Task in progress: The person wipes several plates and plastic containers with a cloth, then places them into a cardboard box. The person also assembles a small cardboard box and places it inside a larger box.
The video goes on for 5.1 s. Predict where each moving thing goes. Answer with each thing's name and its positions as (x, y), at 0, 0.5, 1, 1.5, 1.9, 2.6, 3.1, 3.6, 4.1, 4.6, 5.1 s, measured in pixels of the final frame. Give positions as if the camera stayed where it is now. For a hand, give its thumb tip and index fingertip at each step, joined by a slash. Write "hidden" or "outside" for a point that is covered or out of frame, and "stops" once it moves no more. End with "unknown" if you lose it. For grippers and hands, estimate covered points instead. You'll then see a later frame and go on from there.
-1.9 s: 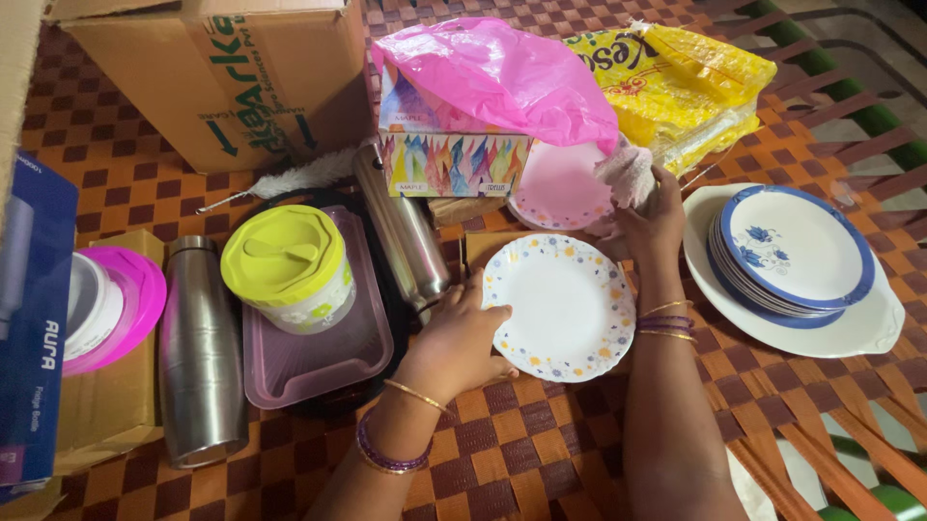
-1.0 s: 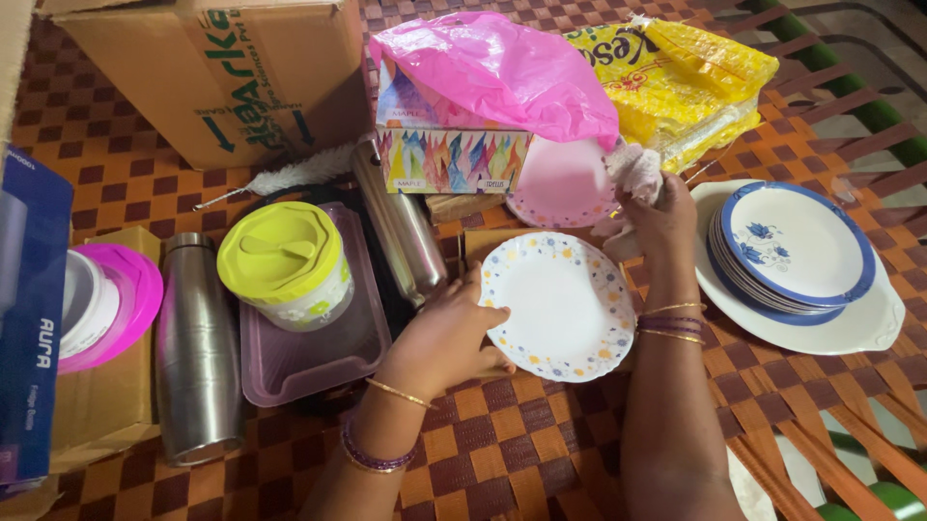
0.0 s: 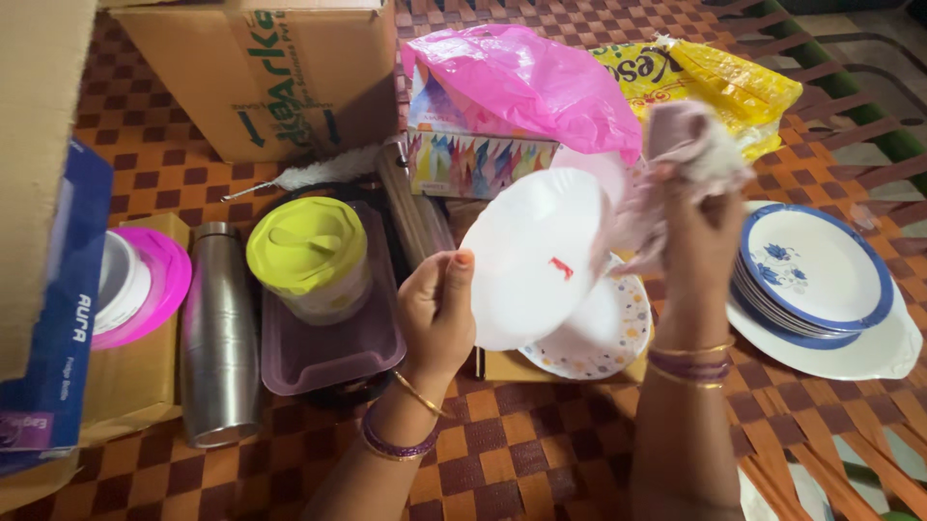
white plate with dotted floral rim: (533, 258) (526, 218) (490, 237) (420, 200) (497, 211) (501, 253) (477, 205) (422, 220) (475, 266) (405, 238) (421, 217)
pale pink wiping cloth: (681, 162) (464, 223) (568, 196) (420, 265) (452, 258) (605, 199) (566, 258) (384, 309) (482, 229) (431, 256) (394, 306)
left hand: (462, 264)/(476, 278) (449, 268)/(469, 285) (405, 289)/(436, 289) (298, 252)/(350, 209) (379, 290)/(409, 237) (435, 298)/(445, 295) (399, 252)/(386, 180) (309, 262)/(411, 199) (436, 320)/(506, 262) (355, 335)/(413, 254) (342, 322)/(415, 225)
right hand: (669, 168)/(683, 148) (462, 297)/(440, 222) (568, 204)/(570, 142) (421, 316)/(404, 251) (420, 331)/(394, 277) (571, 223)/(598, 158) (535, 271)/(553, 220) (410, 416)/(379, 278) (479, 295)/(494, 173) (422, 341)/(449, 211) (422, 425)/(394, 267)

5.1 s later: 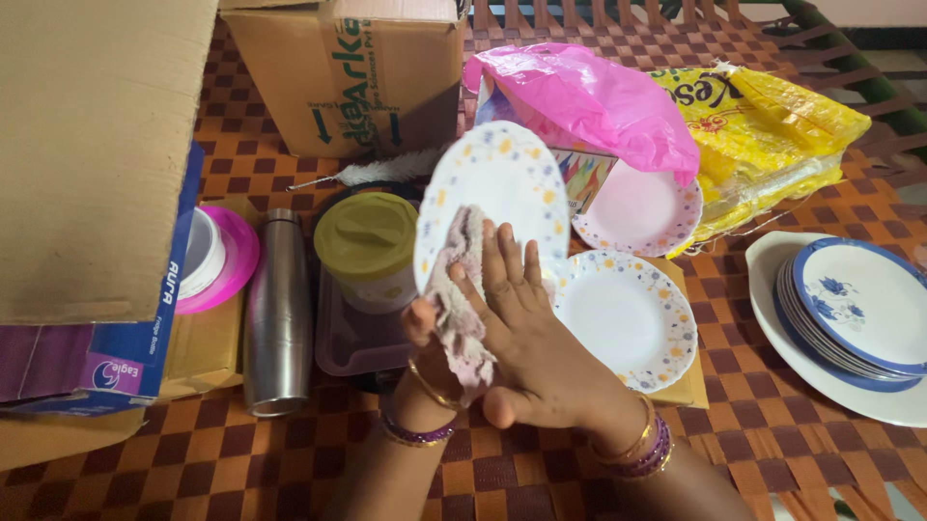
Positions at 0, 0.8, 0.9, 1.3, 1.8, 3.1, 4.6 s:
white plate with dotted floral rim: (491, 217) (490, 250) (501, 239) (876, 156) (753, 195) (660, 211) (647, 210)
pale pink wiping cloth: (462, 297) (578, 230) (591, 224) (895, 226) (786, 230) (720, 218) (731, 210)
left hand: (412, 307)/(480, 224) (401, 321)/(455, 249) (388, 299)/(438, 229) (548, 263)/(544, 236) (585, 305)/(566, 268) (586, 328)/(564, 287) (583, 396)/(597, 331)
right hand: (483, 411)/(461, 261) (561, 240)/(568, 194) (585, 236)/(589, 201) (880, 217)/outside (777, 237)/(806, 227) (702, 227)/(728, 215) (723, 214)/(758, 200)

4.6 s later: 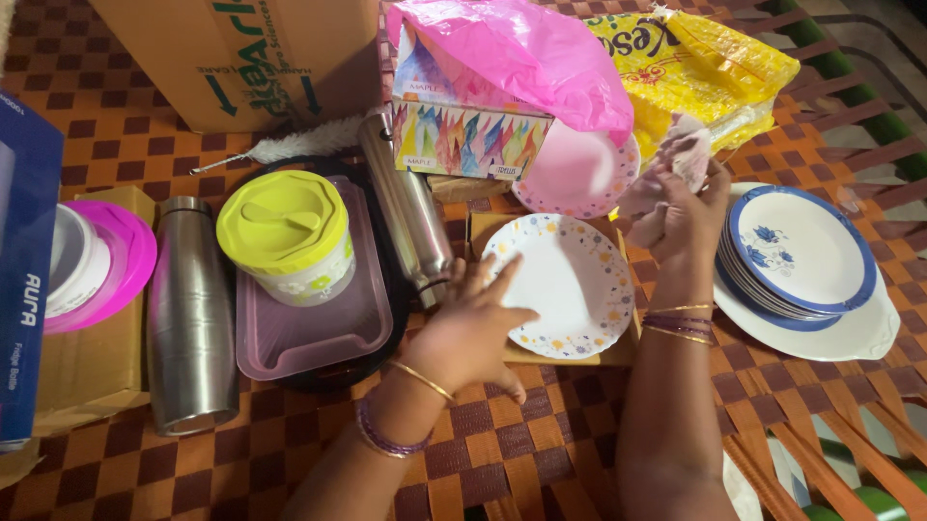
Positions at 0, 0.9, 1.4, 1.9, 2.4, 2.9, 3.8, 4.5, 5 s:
white plate with dotted floral rim: (558, 285) (501, 204) (396, 177) (392, 191) (453, 235) (426, 212) (414, 228) (350, 242) (314, 214)
pale pink wiping cloth: (671, 166) (649, 130) (379, 231) (491, 158) (498, 180) (584, 185) (365, 291) (434, 194) (348, 289)
left hand: (530, 371)/(541, 302) (416, 228)/(440, 232) (307, 215)/(355, 180) (311, 219)/(349, 193) (434, 243)/(452, 234) (323, 223)/(351, 219) (347, 269)/(409, 204) (371, 335)/(387, 217) (304, 315)/(361, 228)
right hand: (663, 171)/(696, 154) (646, 153)/(629, 139) (380, 295)/(349, 247) (489, 216)/(488, 154) (485, 230)/(492, 159) (552, 216)/(565, 168) (393, 370)/(370, 256) (426, 271)/(441, 172) (389, 412)/(359, 268)

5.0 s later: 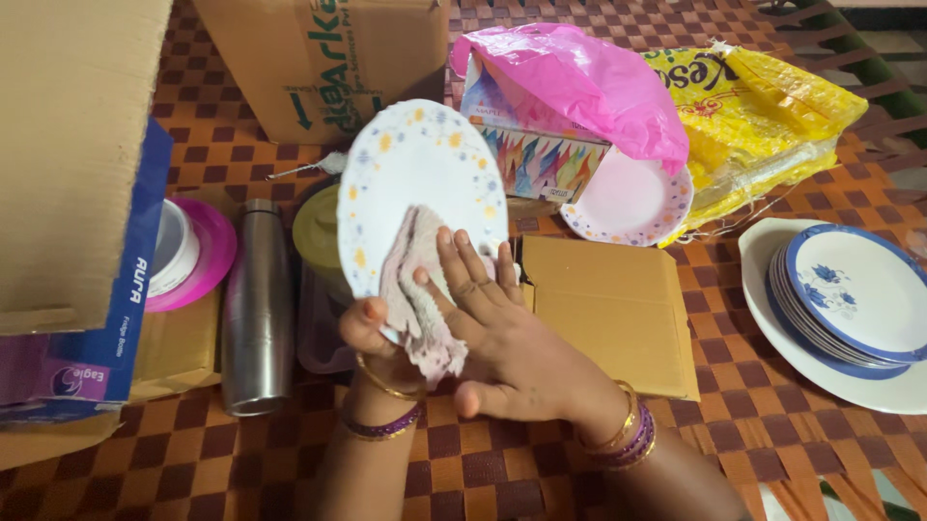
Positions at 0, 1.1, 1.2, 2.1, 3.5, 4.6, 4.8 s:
white plate with dotted floral rim: (422, 217) (397, 219) (392, 219) (521, 254) (748, 178) (685, 198) (664, 201)
pale pink wiping cloth: (419, 289) (434, 282) (430, 298) (554, 204) (814, 222) (756, 217) (741, 210)
left hand: (372, 312)/(424, 236) (397, 318)/(383, 212) (389, 307)/(417, 230) (544, 378)/(503, 209) (586, 311)/(575, 272) (595, 342)/(586, 299) (595, 344)/(586, 301)
right hand: (453, 405)/(425, 272) (446, 353)/(433, 262) (458, 373)/(431, 277) (534, 265)/(527, 199) (770, 228)/(823, 213) (727, 217)/(788, 208) (708, 226)/(768, 209)

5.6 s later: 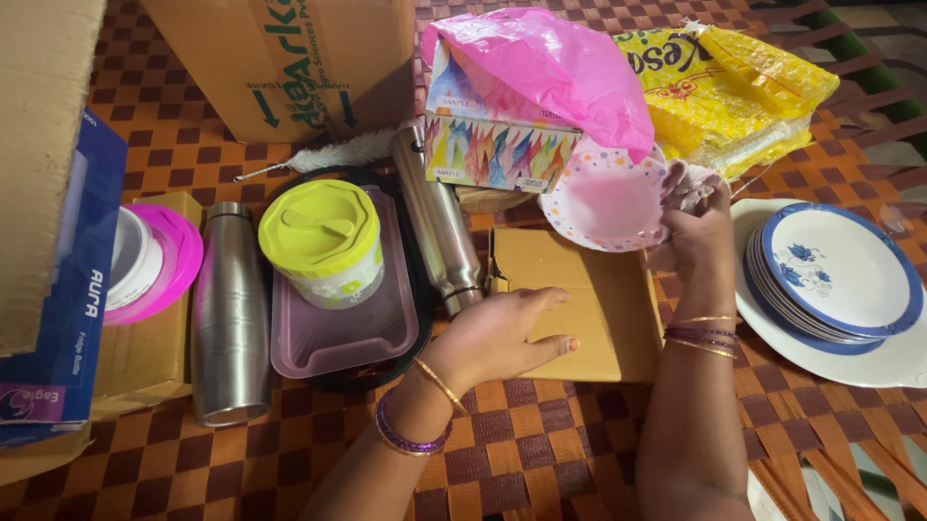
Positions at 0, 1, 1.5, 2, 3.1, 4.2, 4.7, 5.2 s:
white plate with dotted floral rim: (608, 191) (633, 172) (618, 177) (607, 182) (640, 177) stops
pale pink wiping cloth: (687, 192) (683, 188) (667, 189) (662, 194) (713, 264) stops
small flat brown cardboard box: (575, 304) (575, 304) (575, 304) (575, 304) (587, 305) (793, 309) (616, 256) (560, 257)
left hand: (571, 344)/(562, 297) (570, 349)/(562, 302) (572, 352)/(561, 306) (571, 353)/(560, 307) (536, 390)/(550, 299) (545, 257)/(479, 183) (454, 215)/(445, 199) (469, 248)/(430, 189)
right hand: (664, 214)/(696, 174) (675, 206)/(684, 179) (661, 205)/(667, 180) (648, 203)/(665, 182) (624, 244)/(645, 214) (750, 228)/(797, 209) (686, 170)/(734, 122) (666, 176)/(685, 144)

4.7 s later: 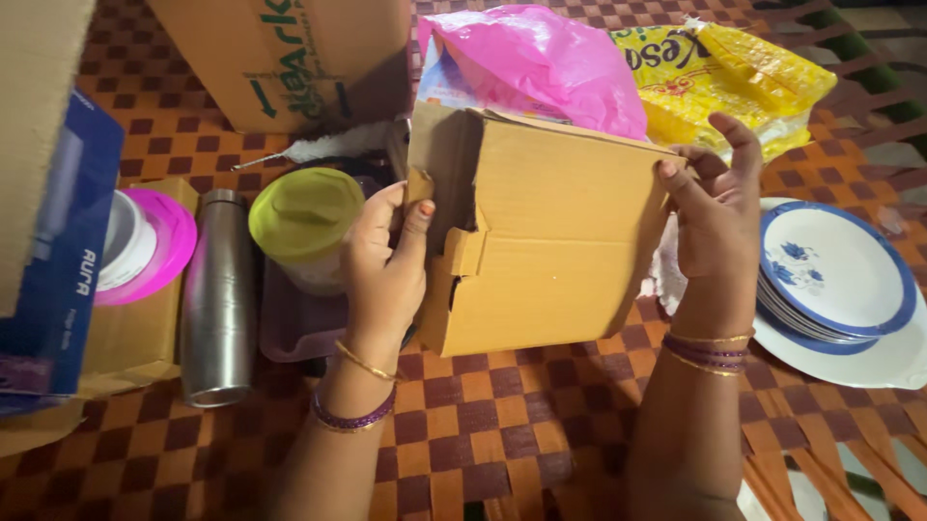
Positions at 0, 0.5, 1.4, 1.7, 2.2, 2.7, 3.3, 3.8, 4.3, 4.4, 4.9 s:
small flat brown cardboard box: (547, 232) (530, 236) (492, 247) (489, 253) (498, 258) (507, 254) (514, 244) (524, 245) (528, 243) (526, 243) (531, 233)
left hand: (430, 204)/(423, 189) (445, 237)/(406, 177) (455, 239)/(441, 189) (469, 247)/(449, 192) (466, 265)/(456, 211) (524, 275)/(482, 219) (485, 256)/(466, 227) (488, 254)/(469, 229) (488, 250)/(477, 222) (487, 249)/(478, 222) (491, 243)/(491, 219)
right hand: (667, 164)/(717, 117) (649, 170)/(669, 140) (570, 220)/(597, 171) (559, 237)/(568, 173) (551, 270)/(546, 221) (545, 269)/(543, 220) (536, 272)/(526, 230) (535, 270)/(527, 229) (531, 264)/(527, 223) (529, 267)/(523, 223) (531, 254)/(538, 201)

